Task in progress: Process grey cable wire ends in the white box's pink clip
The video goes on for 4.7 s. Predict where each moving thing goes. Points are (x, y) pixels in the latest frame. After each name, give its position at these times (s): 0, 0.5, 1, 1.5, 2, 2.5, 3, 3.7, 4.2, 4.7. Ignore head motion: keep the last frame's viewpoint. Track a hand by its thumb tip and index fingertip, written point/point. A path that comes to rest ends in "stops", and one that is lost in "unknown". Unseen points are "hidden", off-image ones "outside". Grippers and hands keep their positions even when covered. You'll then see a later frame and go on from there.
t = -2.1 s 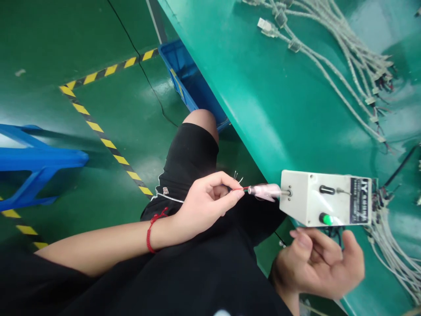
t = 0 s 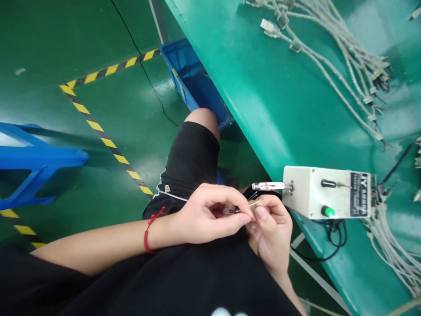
grey cable with stripped wire ends: (179, 198) (178, 198) (177, 196) (179, 192) (183, 190) (184, 187) (184, 187) (184, 189) (184, 191) (178, 196)
left hand: (251, 222)/(251, 219) (251, 221)/(249, 217) (246, 200)/(243, 198) (245, 194)/(244, 190) (249, 189)/(246, 186) (249, 188)/(247, 186) (248, 188)/(248, 186) (248, 190)/(247, 190) (249, 190)/(247, 190) (244, 193)/(241, 192)
right hand: (257, 206)/(259, 206) (254, 205)/(261, 200) (278, 197)/(259, 201) (283, 189)/(266, 179) (280, 187)/(267, 179) (279, 188)/(267, 179) (279, 189)/(267, 179) (293, 214)/(340, 218) (295, 212)/(338, 215) unknown

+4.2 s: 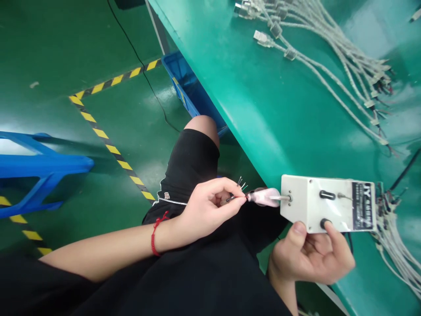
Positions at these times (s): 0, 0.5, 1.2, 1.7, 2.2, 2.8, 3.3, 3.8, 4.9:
grey cable with stripped wire ends: (178, 203) (171, 208) (172, 226) (171, 221) (168, 215) (170, 211) stops
left hand: (244, 201)/(242, 200) (239, 205)/(236, 204) (247, 244)/(247, 244) (245, 233)/(241, 229) (238, 203)/(233, 202) (241, 200)/(236, 198) stops

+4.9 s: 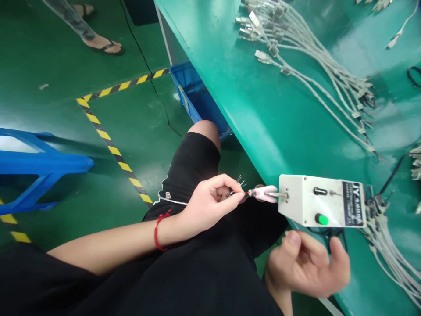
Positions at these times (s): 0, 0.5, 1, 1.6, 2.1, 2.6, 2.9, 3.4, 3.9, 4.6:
grey cable with stripped wire ends: (178, 202) (177, 210) (175, 213) (172, 232) (162, 247) (163, 234) (170, 215) (177, 195) stops
left hand: (245, 196)/(240, 195) (250, 231)/(247, 227) (247, 237)/(249, 236) (251, 266)/(253, 264) (245, 282)/(242, 271) (240, 240)/(237, 235) (241, 211)/(234, 205) (242, 190)/(235, 184) (243, 190)/(237, 182) (246, 191)/(238, 185)
right hand: (289, 229)/(329, 236) (253, 226)/(253, 221) (254, 233)/(254, 229) (260, 243)/(255, 238) (253, 254)/(249, 254) (246, 234)/(244, 232) (267, 209)/(255, 208) (276, 195)/(261, 187) (276, 194)/(262, 187) (299, 223)/(330, 226)

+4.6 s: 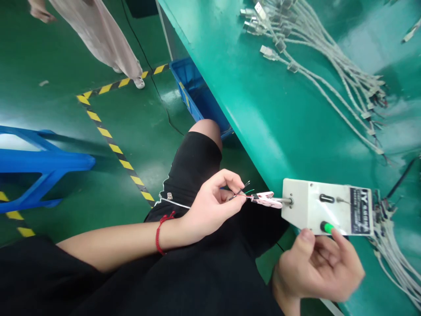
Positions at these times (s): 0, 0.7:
right hand: (302, 230)/(335, 235) (293, 234)/(310, 232)

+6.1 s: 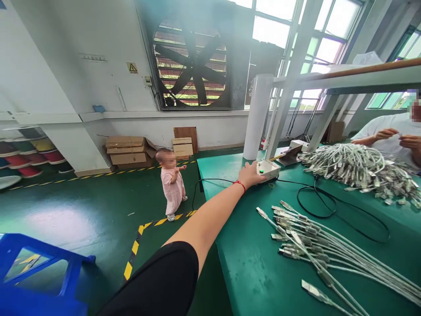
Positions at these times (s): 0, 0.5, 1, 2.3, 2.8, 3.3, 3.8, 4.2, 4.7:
white power strip: (268, 169) (261, 169) (255, 171) stops
pair of grey USB cables: (342, 298) (342, 298) (342, 298) (342, 298) (342, 298) outside outside outside (384, 294)
left hand: (263, 174)/(258, 166) (259, 174)/(253, 160) (278, 276)/(281, 241) outside/(376, 312) outside (333, 310)/(340, 307) outside/(344, 298) (329, 297)/(321, 281) (313, 286)/(327, 274)

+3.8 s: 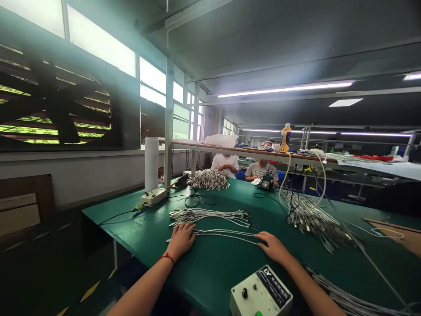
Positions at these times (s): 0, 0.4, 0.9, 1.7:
grey cable with stripped wire ends: (225, 236) (218, 229) (215, 223) hidden
pair of grey USB cables: (225, 232) (219, 226) (215, 221) hidden
left hand: (197, 234)/(197, 226) (191, 229)/(190, 227) (186, 230)/(192, 223) (227, 222)/(224, 221)
right hand: (260, 244)/(255, 238) (250, 233)/(252, 233) (247, 224)/(244, 222) unknown

